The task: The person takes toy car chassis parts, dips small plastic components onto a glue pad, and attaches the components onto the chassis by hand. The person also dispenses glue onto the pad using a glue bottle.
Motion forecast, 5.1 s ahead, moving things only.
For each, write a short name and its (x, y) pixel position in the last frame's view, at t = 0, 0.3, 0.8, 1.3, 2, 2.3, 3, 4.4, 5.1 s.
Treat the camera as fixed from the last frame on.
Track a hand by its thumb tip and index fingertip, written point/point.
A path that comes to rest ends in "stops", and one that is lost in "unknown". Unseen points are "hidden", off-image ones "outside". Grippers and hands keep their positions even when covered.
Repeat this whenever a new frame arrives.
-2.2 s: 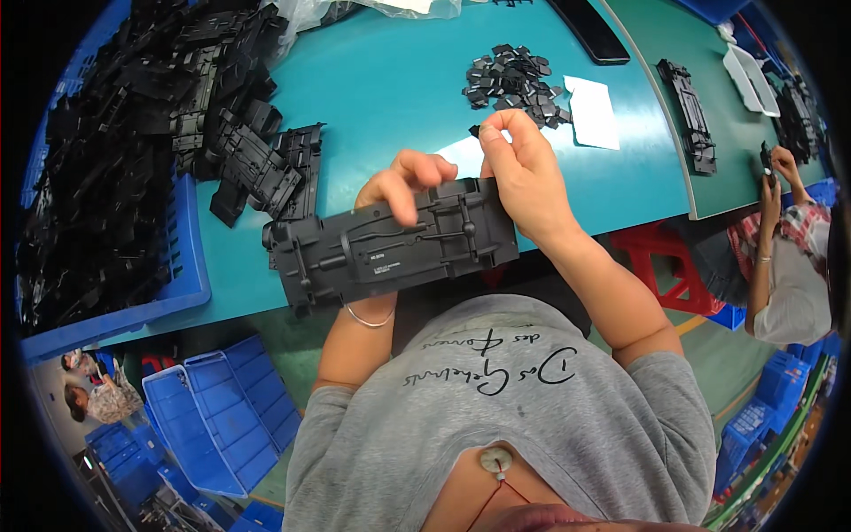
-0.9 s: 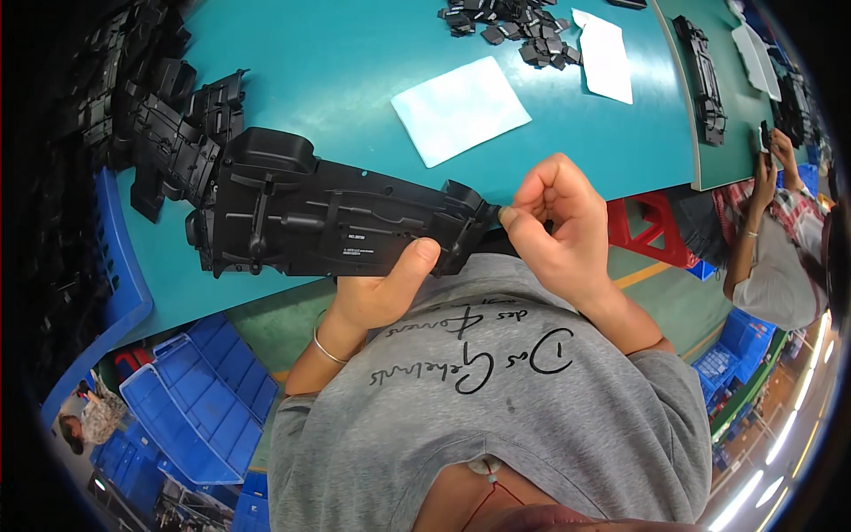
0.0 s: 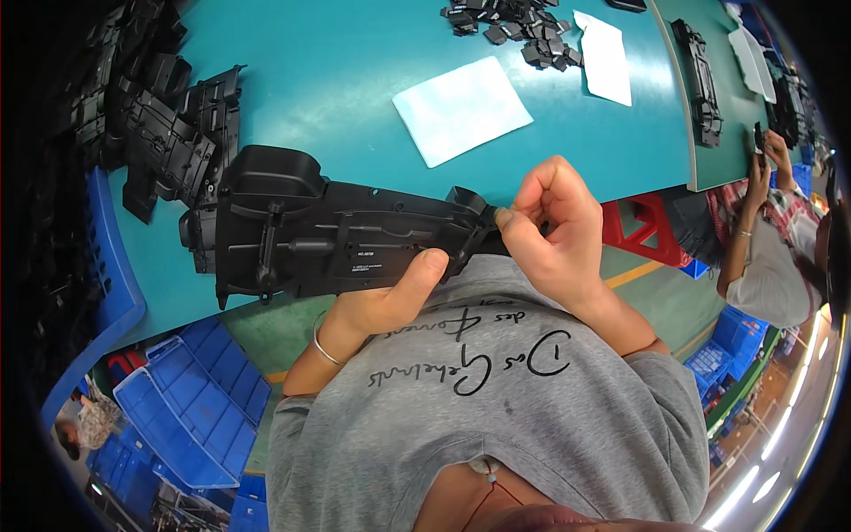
black toy car chassis: (359, 237) (359, 238) (363, 244) (366, 245) (369, 248) (367, 246) (360, 238) (377, 172) (375, 169)
small black plastic piece: hidden hidden hidden hidden hidden hidden hidden (537, 90) (506, 104)
left hand: (437, 255)/(452, 224) (439, 261)/(453, 226) (445, 260)/(456, 227) (446, 260)/(461, 228) (451, 259)/(459, 231) (451, 260)/(460, 232) (446, 256)/(458, 226) (441, 221)/(439, 147) (453, 223)/(450, 151)
right hand: (506, 212)/(530, 208) (506, 211)/(528, 211) (503, 212)/(525, 211) (504, 213)/(523, 210) (508, 212)/(519, 208) (511, 211)/(518, 206) (502, 210)/(511, 223) (550, 84)/(542, 87) (524, 95)/(524, 95)

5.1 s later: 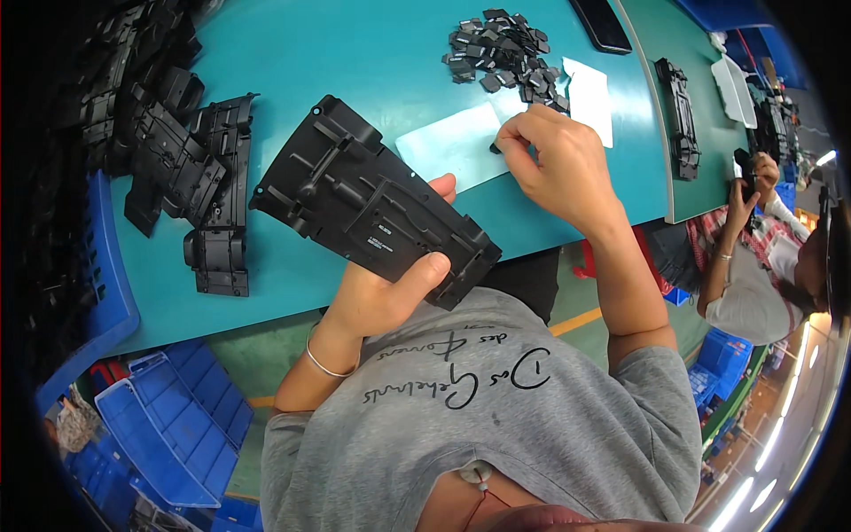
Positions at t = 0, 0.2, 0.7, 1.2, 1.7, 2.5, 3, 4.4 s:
black toy car chassis: (376, 206) (376, 205) (377, 205) (377, 204) (376, 205) (374, 210) (355, 209) (345, 229)
small black plastic piece: (496, 148) (500, 141) (513, 143) (495, 145) (492, 147) (544, 146) (535, 174) (471, 277)
right hand: (513, 139)/(513, 140) (518, 139)/(518, 137) (523, 151)/(520, 139) (520, 148)/(511, 140) (517, 157)/(507, 146) (552, 147)/(544, 137) (550, 173)/(548, 162) (484, 269)/(501, 243)

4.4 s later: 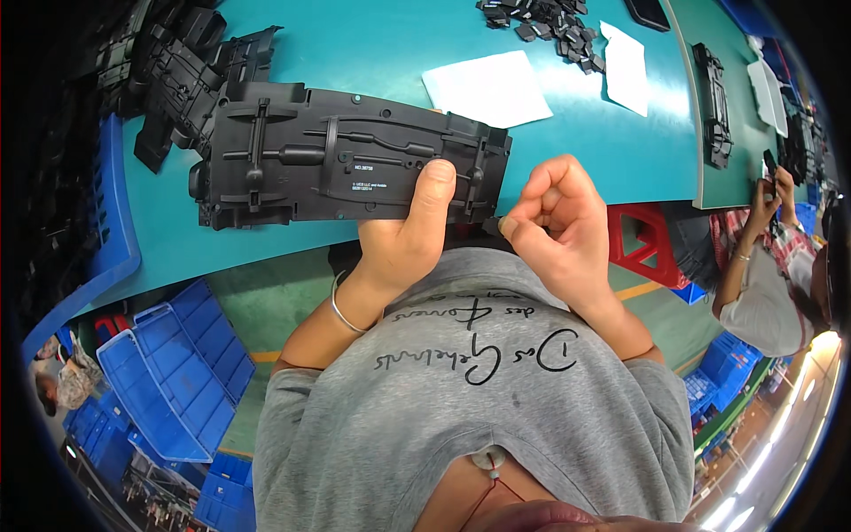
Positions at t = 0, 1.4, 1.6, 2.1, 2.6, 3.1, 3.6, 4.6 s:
black toy car chassis: (362, 157) (367, 170) (369, 169) (366, 163) (357, 154) (357, 160) (352, 156) (722, 108)
small black plastic piece: (493, 226) (484, 218) (482, 218) (477, 218) (474, 217) (477, 224) hidden hidden
left hand: (441, 158)/(456, 145) (455, 179)/(465, 146) (459, 176)/(467, 147) (456, 175)/(472, 169) (442, 167)/(458, 164) (442, 171)/(450, 169) (432, 169)/(439, 158) (602, 281)/(651, 257)
right hand: (507, 219)/(529, 193) (503, 217)/(522, 196) (500, 216)/(520, 198) (496, 216)/(515, 195) (492, 214)/(511, 193) (483, 225)/(493, 237) (496, 216)/(499, 217) (741, 174)/(744, 166)

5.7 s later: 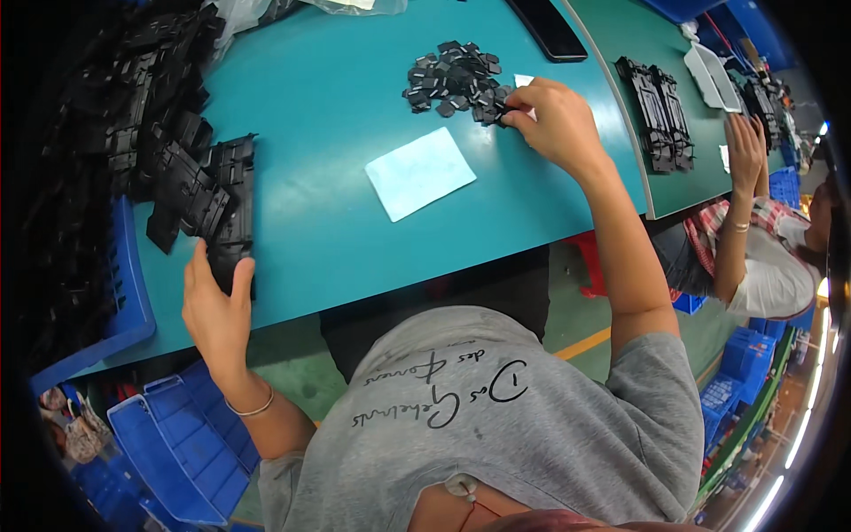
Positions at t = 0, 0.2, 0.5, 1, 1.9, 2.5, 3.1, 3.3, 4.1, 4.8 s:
black toy car chassis: (234, 213) (244, 218) (232, 227) (264, 202) (399, 184) stops
small black plastic piece: hidden (505, 103) (500, 98) (504, 90) (457, 161) (452, 167) (464, 157) (468, 154) (456, 165) (452, 169)
left hand: (236, 259)/(199, 242) (239, 256)/(206, 233) (222, 267)/(207, 243) (244, 278)/(256, 221) (398, 249)/(421, 185) (400, 243)/(425, 187) stops
right hand: (514, 115)/(515, 103) (516, 109)/(517, 98) (507, 99)/(506, 96) (511, 91)/(509, 89) (476, 158)/(474, 154) (471, 161)/(469, 156) (478, 175)/(472, 165) (490, 155)/(486, 151) (474, 161)/(471, 156) (468, 164)/(465, 162)

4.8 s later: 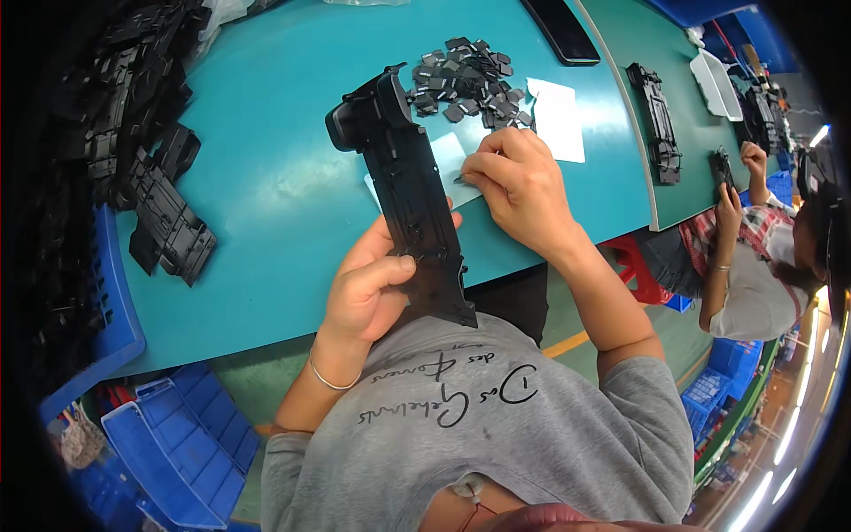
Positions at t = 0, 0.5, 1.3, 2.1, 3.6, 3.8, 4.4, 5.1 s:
black toy car chassis: (410, 197) (409, 197) (407, 203) (344, 224) (336, 295) (339, 275) (355, 293) (350, 296)
small black plastic piece: (459, 178) (506, 151) (531, 162) (504, 230) (443, 153) (454, 182) (475, 278) (465, 283)
left hand: (412, 260)/(432, 200) (411, 267)/(430, 198) (407, 264)/(414, 194) (375, 248)/(376, 216) (405, 322)/(373, 220) (376, 289)/(380, 219) (417, 310)/(421, 269) (411, 320)/(419, 272)
right hand: (476, 173)/(474, 171) (514, 150)/(509, 150) (543, 159)/(539, 157) (514, 228)/(511, 213) (451, 160)/(451, 163) (464, 184)/(466, 184) (489, 277)/(493, 256) (475, 283)/(484, 254)

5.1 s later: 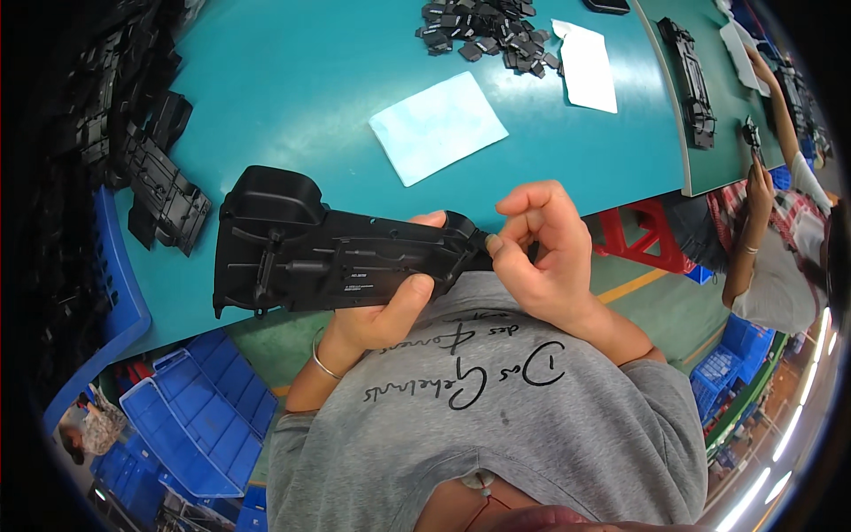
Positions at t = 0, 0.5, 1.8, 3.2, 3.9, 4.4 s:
black toy car chassis: (354, 257) (355, 260) (359, 273) (342, 234) (345, 224) (362, 196)
small black plastic piece: hidden hidden hidden (512, 63) (482, 53) (485, 112)
left hand: (423, 282)/(432, 228) (424, 283)/(431, 224) (428, 286)/(438, 229) (412, 266)/(412, 207) (413, 259)/(417, 196) (432, 251)/(431, 182)
right hand: (495, 241)/(506, 208) (495, 240)/(504, 208) (489, 236)/(494, 210) (518, 72)/(517, 56) (504, 59)/(495, 55) (496, 103)/(495, 99)

